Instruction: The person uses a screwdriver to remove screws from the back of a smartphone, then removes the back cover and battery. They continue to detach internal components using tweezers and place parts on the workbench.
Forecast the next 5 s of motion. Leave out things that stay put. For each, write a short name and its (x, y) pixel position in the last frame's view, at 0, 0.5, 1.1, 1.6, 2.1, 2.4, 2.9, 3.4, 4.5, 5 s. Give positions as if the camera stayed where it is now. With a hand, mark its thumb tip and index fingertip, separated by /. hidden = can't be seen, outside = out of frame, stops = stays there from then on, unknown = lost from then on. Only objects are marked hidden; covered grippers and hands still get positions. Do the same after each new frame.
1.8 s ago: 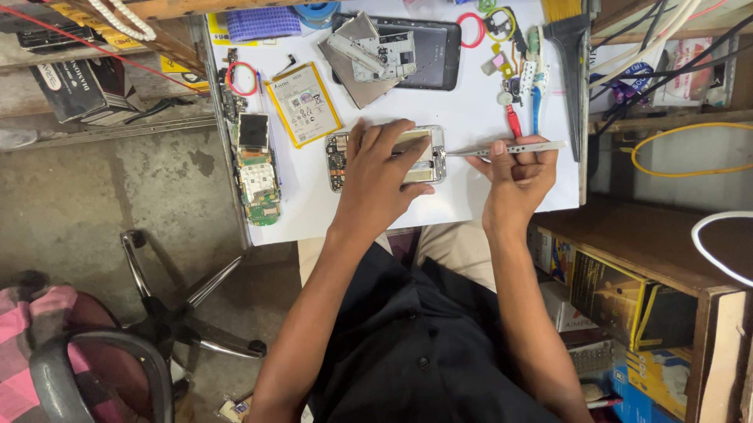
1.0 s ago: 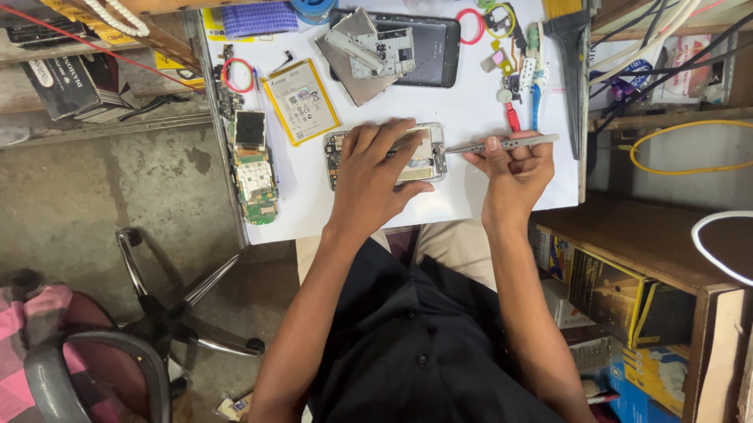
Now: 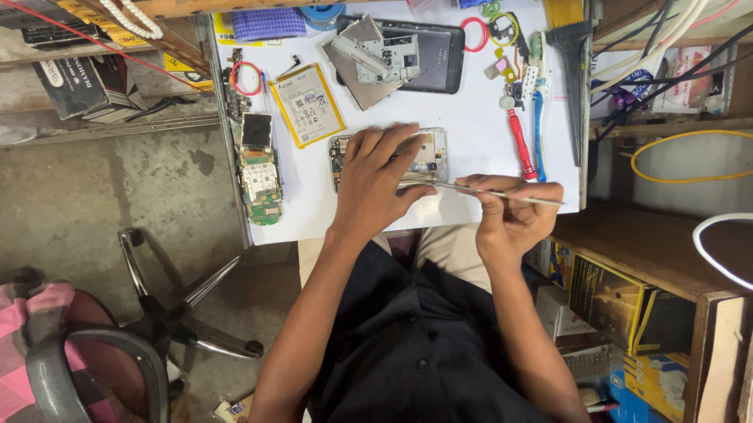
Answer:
metal tweezers: (497, 194) (515, 153) (509, 155) (504, 156) (491, 158) (493, 155) (498, 170) stops
left hand: (433, 195)/(418, 141) (432, 196)/(419, 140) (437, 174)/(429, 145) (422, 158)/(429, 142) (430, 159)/(429, 153) (438, 175)/(433, 161) (433, 160)/(424, 160) stops
right hand: (486, 188)/(518, 190) (504, 146)/(523, 146) (501, 149)/(522, 146) (493, 150)/(513, 145) (478, 154)/(498, 147) (479, 152)/(501, 144) (490, 166)/(508, 160) (484, 165)/(504, 161) stops

